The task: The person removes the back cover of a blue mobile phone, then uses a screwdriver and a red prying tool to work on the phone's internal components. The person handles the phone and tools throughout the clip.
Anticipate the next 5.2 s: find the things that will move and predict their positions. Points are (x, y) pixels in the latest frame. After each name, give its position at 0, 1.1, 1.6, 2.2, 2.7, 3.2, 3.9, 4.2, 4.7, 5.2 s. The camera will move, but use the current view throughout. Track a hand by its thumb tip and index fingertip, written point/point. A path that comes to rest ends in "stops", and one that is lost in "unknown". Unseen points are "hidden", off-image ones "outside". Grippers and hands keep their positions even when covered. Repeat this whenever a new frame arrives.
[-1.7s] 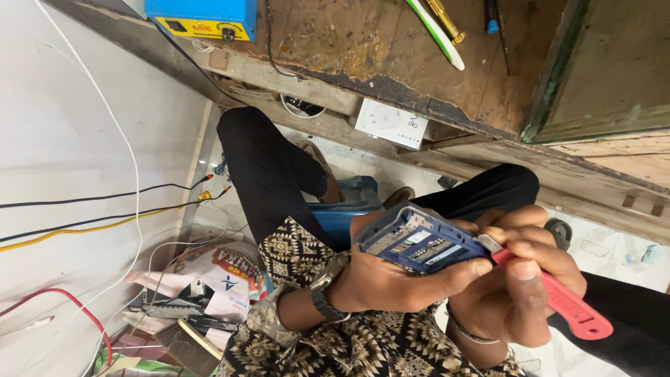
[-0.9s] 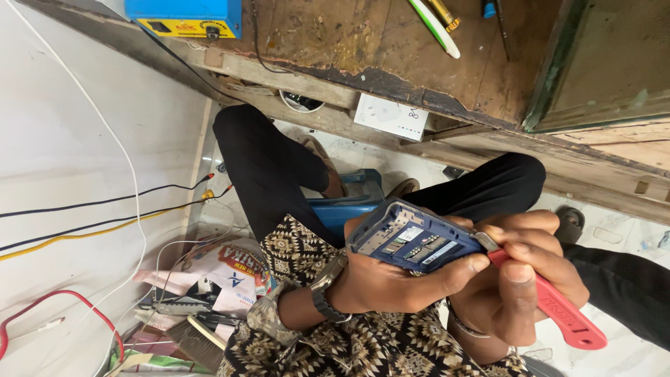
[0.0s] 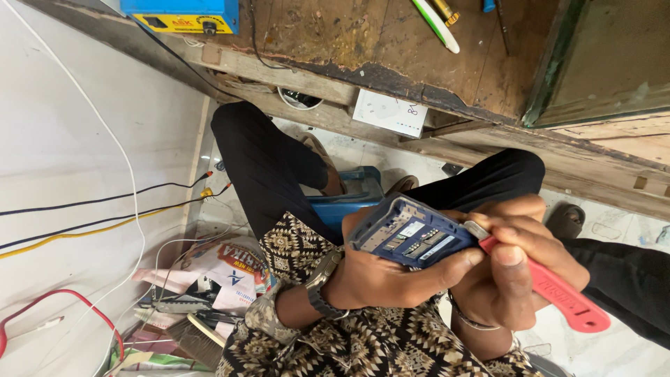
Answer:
blue mobile phone: (412, 235) (417, 228) (421, 220) (428, 226) (425, 228) (418, 227) (405, 234) (399, 238) (406, 235) (401, 233)
red prying tool: (540, 280) (532, 269) (536, 264) (532, 258) (531, 277) (521, 280) (512, 285) (510, 277) (514, 275) (508, 275)
left hand: (469, 264)/(461, 240) (466, 251)/(461, 225) (472, 241)/(463, 219) (475, 257)/(469, 234) (472, 255)/(471, 229) (464, 249)/(459, 230) (445, 242)/(436, 224) (451, 245)/(453, 242) (455, 247)/(442, 230) (446, 245)/(434, 231)
right hand: (506, 268)/(507, 265) (507, 244)/(495, 222) (510, 235)/(492, 217) (508, 238)/(491, 219) (506, 252)/(492, 231) (494, 250)/(487, 231) (480, 252)/(472, 231) (477, 251)/(464, 229) (488, 251)/(471, 231) (479, 246)/(468, 222)

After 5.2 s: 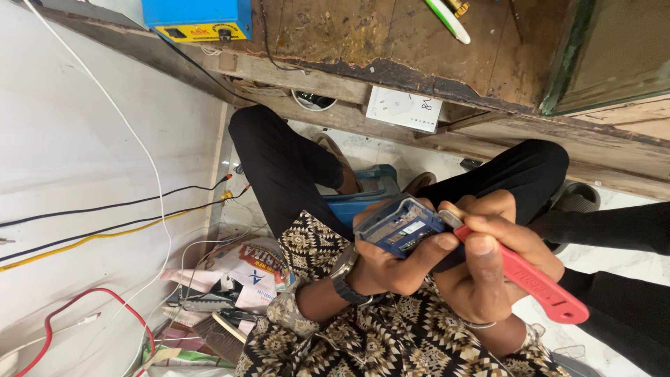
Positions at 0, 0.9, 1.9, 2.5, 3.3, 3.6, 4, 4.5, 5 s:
blue mobile phone: (406, 229) (406, 226) (411, 226) (404, 220) (415, 228) (406, 226) (410, 232) (415, 233) (422, 241)
red prying tool: (517, 268) (514, 264) (519, 266) (515, 266) (519, 271) (512, 275) (513, 270) (529, 264) (527, 285)
left hand: (451, 240)/(440, 226) (447, 241)/(443, 225) (453, 236)/(452, 221) (441, 231)/(438, 217) (454, 242)/(449, 229) (447, 238)/(441, 224) (451, 245)/(445, 232) (465, 255)/(467, 246) (449, 248)/(425, 203)
right hand: (486, 240)/(474, 215) (488, 237)/(473, 215) (487, 229)/(480, 213) (471, 230)/(469, 213) (480, 233)/(482, 217) (478, 242)/(478, 224) (487, 239)/(480, 224) (492, 237)/(483, 218) (506, 261)/(500, 238)

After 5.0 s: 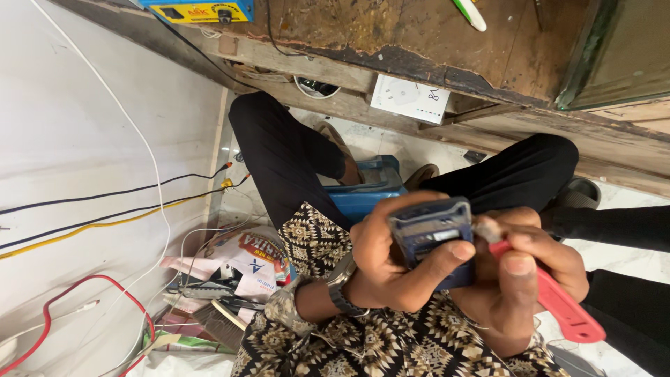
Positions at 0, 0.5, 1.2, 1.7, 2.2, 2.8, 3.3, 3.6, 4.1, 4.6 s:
blue mobile phone: (433, 237) (424, 237) (427, 231) (422, 227) (424, 228) (422, 229) (424, 230) stops
red prying tool: (543, 285) (532, 281) (527, 276) (515, 284) (507, 288) (537, 273) (510, 290) (515, 283) (508, 281) (524, 253)
left hand: (464, 245)/(439, 197) (455, 245)/(423, 191) (453, 240)/(423, 189) (449, 234)/(420, 183) (452, 236)/(423, 185) (448, 238)/(418, 189) (450, 237)/(425, 189) (451, 239)/(428, 191) (452, 243)/(436, 214) (454, 239)/(429, 203)
right hand: (521, 259)/(516, 235) (510, 249)/(505, 230) (505, 244)/(500, 228) (486, 243)/(499, 232) (484, 250)/(502, 243) (503, 234)/(501, 221) (480, 269)/(472, 231) (498, 262)/(493, 227) (489, 253)/(480, 220) (501, 236)/(478, 215)

